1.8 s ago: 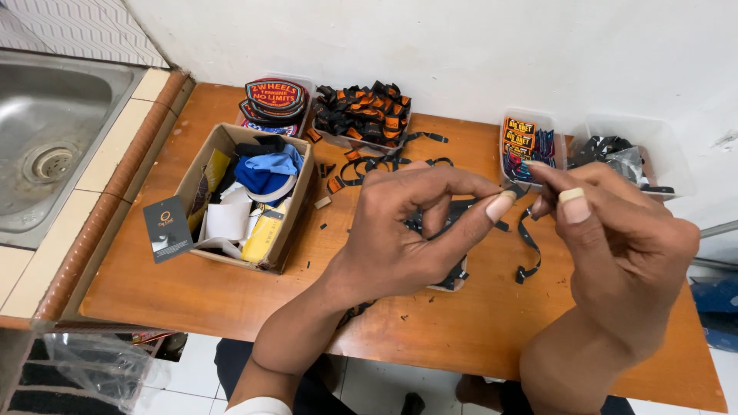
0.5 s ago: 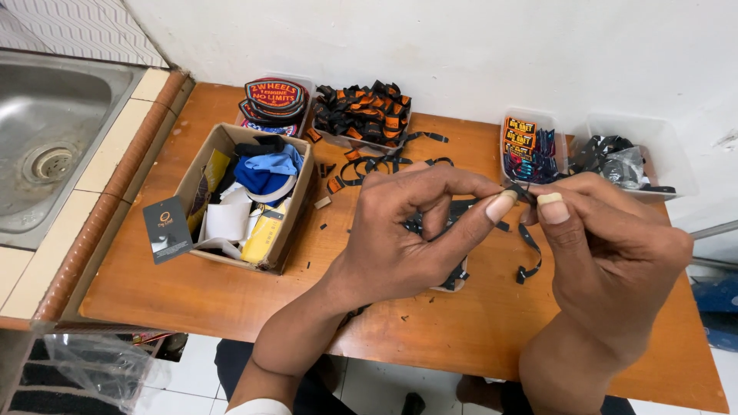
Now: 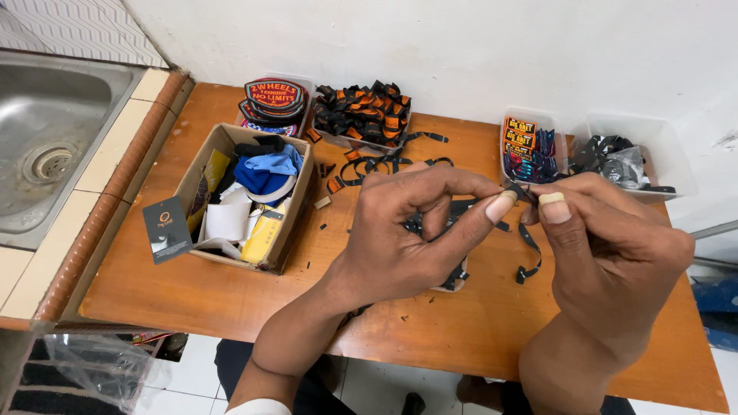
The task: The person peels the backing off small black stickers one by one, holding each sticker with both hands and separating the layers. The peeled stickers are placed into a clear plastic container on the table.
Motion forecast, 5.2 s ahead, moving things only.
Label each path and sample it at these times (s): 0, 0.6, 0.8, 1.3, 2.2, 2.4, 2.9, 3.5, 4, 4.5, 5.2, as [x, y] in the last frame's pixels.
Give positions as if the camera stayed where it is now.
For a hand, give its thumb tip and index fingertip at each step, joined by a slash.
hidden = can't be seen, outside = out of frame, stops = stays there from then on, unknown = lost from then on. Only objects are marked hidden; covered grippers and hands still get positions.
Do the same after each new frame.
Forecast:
black label strip: [517, 190] [516, 189] [518, 188] [519, 187] [526, 197] [524, 203] [539, 205] [537, 197] [522, 179] [532, 182] [539, 187]
black thread snips: [534, 203] [549, 198] [546, 192] [537, 202] [562, 201] [572, 210] [617, 202] [623, 200] [580, 186] [545, 209] [541, 210]
left hand: [502, 201]/[499, 197] [502, 202]/[500, 193] [503, 204]/[501, 196] [503, 202]/[504, 191] [510, 213]/[510, 201] [516, 215]/[511, 206] [513, 221]/[503, 212] [504, 213]/[496, 209] [492, 199]/[492, 192] [501, 203]/[507, 187] [513, 205]/[515, 190]
right hand: [550, 191]/[533, 203] [573, 181]/[549, 213] [563, 187]/[544, 177] [558, 188]/[534, 200] [573, 209]/[556, 192] [539, 193]/[552, 212] [583, 179]/[595, 204] [593, 183]/[596, 195] [584, 193]/[560, 182] [570, 197]/[541, 219] [562, 193]/[552, 251]

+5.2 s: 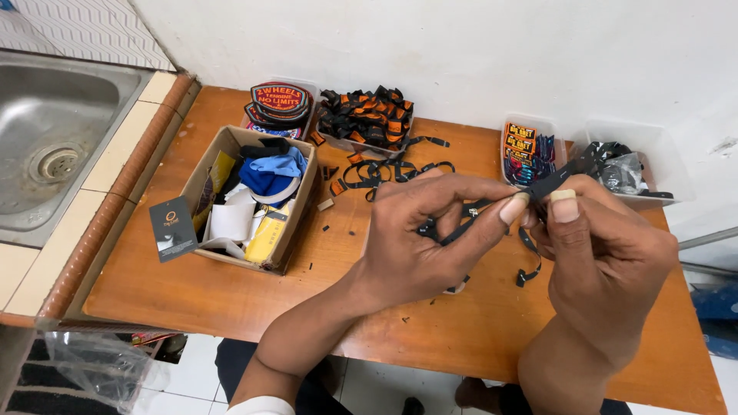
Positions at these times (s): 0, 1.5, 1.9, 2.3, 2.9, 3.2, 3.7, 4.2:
black label strip: [540, 188] [539, 189] [538, 190] [529, 198] [466, 230] [538, 201] [543, 201] [523, 171]
black thread snips: [541, 210] [540, 207] [539, 207] [537, 207] [581, 208] [600, 204] [628, 201] [563, 208]
left hand: [514, 205]/[516, 190] [515, 205]/[516, 192] [516, 204]/[514, 193] [516, 208]/[514, 194] [519, 210]/[521, 196] [524, 215]/[515, 206] [513, 213]/[511, 205] [492, 192]/[490, 179]
right hand: [561, 193]/[552, 250] [561, 190]/[542, 241] [556, 190]/[541, 241] [551, 190]/[540, 238] [544, 190]/[558, 219] [563, 181]/[563, 215] [588, 178]/[593, 222] [593, 197]/[540, 176]

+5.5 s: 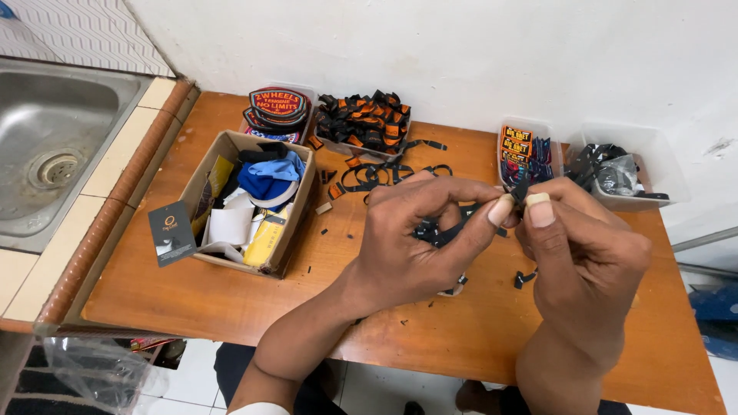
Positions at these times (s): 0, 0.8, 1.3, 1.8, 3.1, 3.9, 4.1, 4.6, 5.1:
black label strip: [519, 190] [524, 186] [521, 193] [520, 194] [453, 235] [513, 193] stops
black thread snips: [520, 210] [526, 207] [525, 208] [523, 208] [575, 214] [536, 202] [526, 202] [522, 203] [519, 203]
left hand: [500, 204]/[502, 195] [499, 200]/[502, 193] [505, 203]/[505, 194] [503, 207]/[506, 197] [511, 209]/[516, 201] [497, 202]/[496, 190] stops
right hand: [539, 199]/[538, 260] [547, 196]/[534, 255] [545, 194]/[537, 255] [541, 194]/[522, 242] [538, 194]/[542, 209] [553, 205]/[539, 175] [543, 203]/[536, 179] [539, 201]/[535, 184] [538, 198]/[533, 186]

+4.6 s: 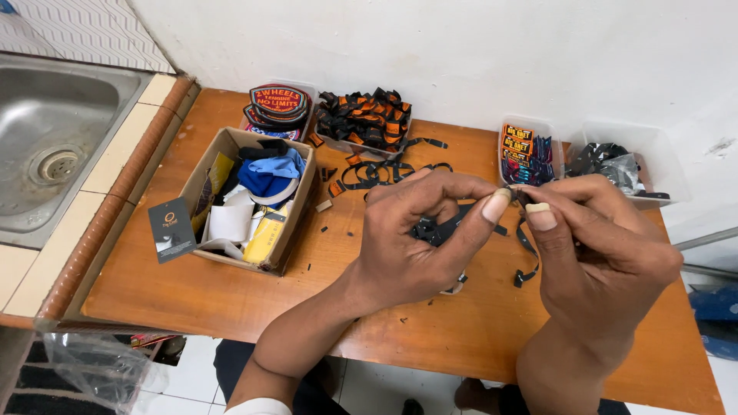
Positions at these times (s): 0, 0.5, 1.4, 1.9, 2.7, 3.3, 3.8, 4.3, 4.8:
black label strip: [513, 194] [513, 193] [450, 231] [453, 231] [519, 193] [520, 180] [521, 184] [535, 201] [518, 183]
black thread snips: [522, 202] [520, 201] [566, 211] [574, 201] [604, 193] [527, 209] [540, 208] [609, 202] [554, 211]
left hand: [497, 201]/[496, 192] [497, 201]/[495, 190] [509, 207]/[508, 200] [512, 209]/[514, 200] [499, 203]/[502, 197] [495, 200]/[494, 187] [497, 199]/[496, 194] [508, 213]/[511, 205] [496, 202]/[498, 190]
right hand: [540, 199]/[536, 182] [539, 197]/[534, 184] [533, 195]/[549, 209] [543, 191]/[541, 201] [582, 185]/[567, 180] [545, 206]/[520, 224] [562, 201]/[543, 242] [571, 187]/[571, 212] [574, 195]/[535, 203]

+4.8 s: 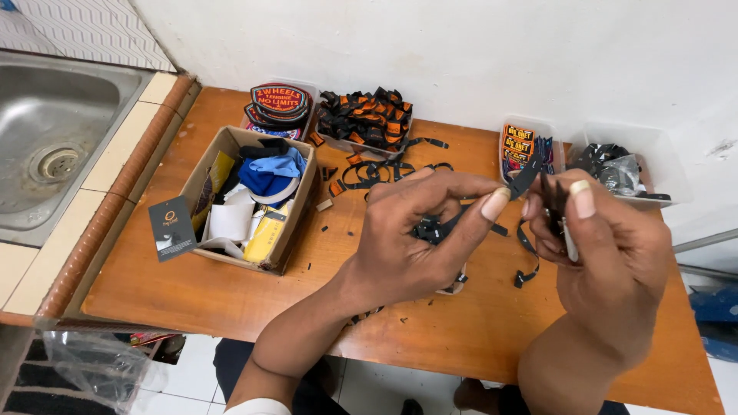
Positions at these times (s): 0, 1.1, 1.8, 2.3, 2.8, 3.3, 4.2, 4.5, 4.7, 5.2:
black label strip: [521, 182] [522, 179] [526, 185] [529, 187] [532, 186] [530, 189] [520, 193] [520, 192] [519, 194] [457, 227]
black thread snips: [556, 211] [528, 206] [527, 206] [526, 206] [526, 206] [525, 207] [522, 206] [527, 201] [550, 206] [572, 207]
left hand: [498, 201]/[501, 189] [494, 200]/[500, 188] [499, 203]/[505, 191] [499, 203]/[506, 193] [500, 206]/[507, 192] [502, 208]/[508, 197] [504, 207]/[510, 200] [502, 205]/[506, 195] [501, 201]/[506, 190] [510, 210]/[515, 201]
right hand: [577, 195]/[538, 203] [547, 202]/[523, 211] [548, 199]/[532, 246] [545, 198]/[540, 258] [543, 197]/[527, 241] [542, 196]/[530, 243] [538, 194]/[529, 244] [543, 187]/[521, 229] [574, 189]/[529, 184] [535, 192]/[539, 206]

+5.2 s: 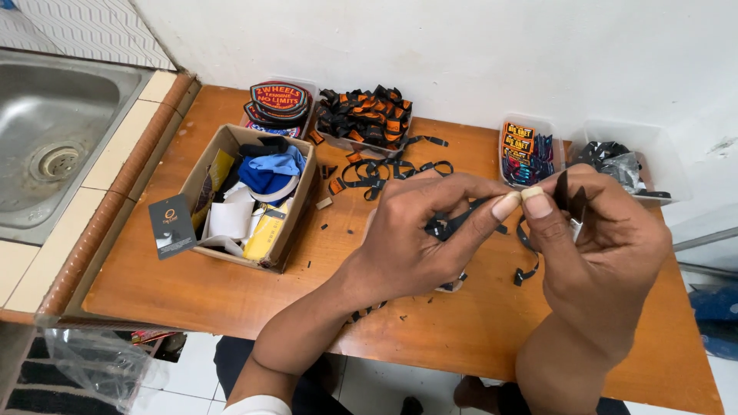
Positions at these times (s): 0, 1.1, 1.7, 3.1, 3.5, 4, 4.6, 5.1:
black label strip: [455, 224] [522, 177] [532, 188] [530, 190] [527, 194] [518, 199] [452, 229] [537, 199]
black thread snips: [571, 204] [541, 206] [536, 209] [530, 205] [530, 205] [535, 201] [570, 207] [616, 199]
left hand: [508, 206]/[513, 197] [495, 197]/[498, 185] [502, 205]/[511, 196] [503, 207]/[510, 197] [502, 209]/[513, 195] [502, 206]/[507, 201] [509, 212]/[513, 205] [506, 210]/[503, 209]
right hand: [534, 189]/[538, 203] [564, 201]/[530, 191] [559, 195]/[540, 241] [547, 190]/[545, 250] [545, 192]/[535, 239] [552, 186]/[539, 235] [534, 192]/[544, 213] [575, 178]/[581, 214]

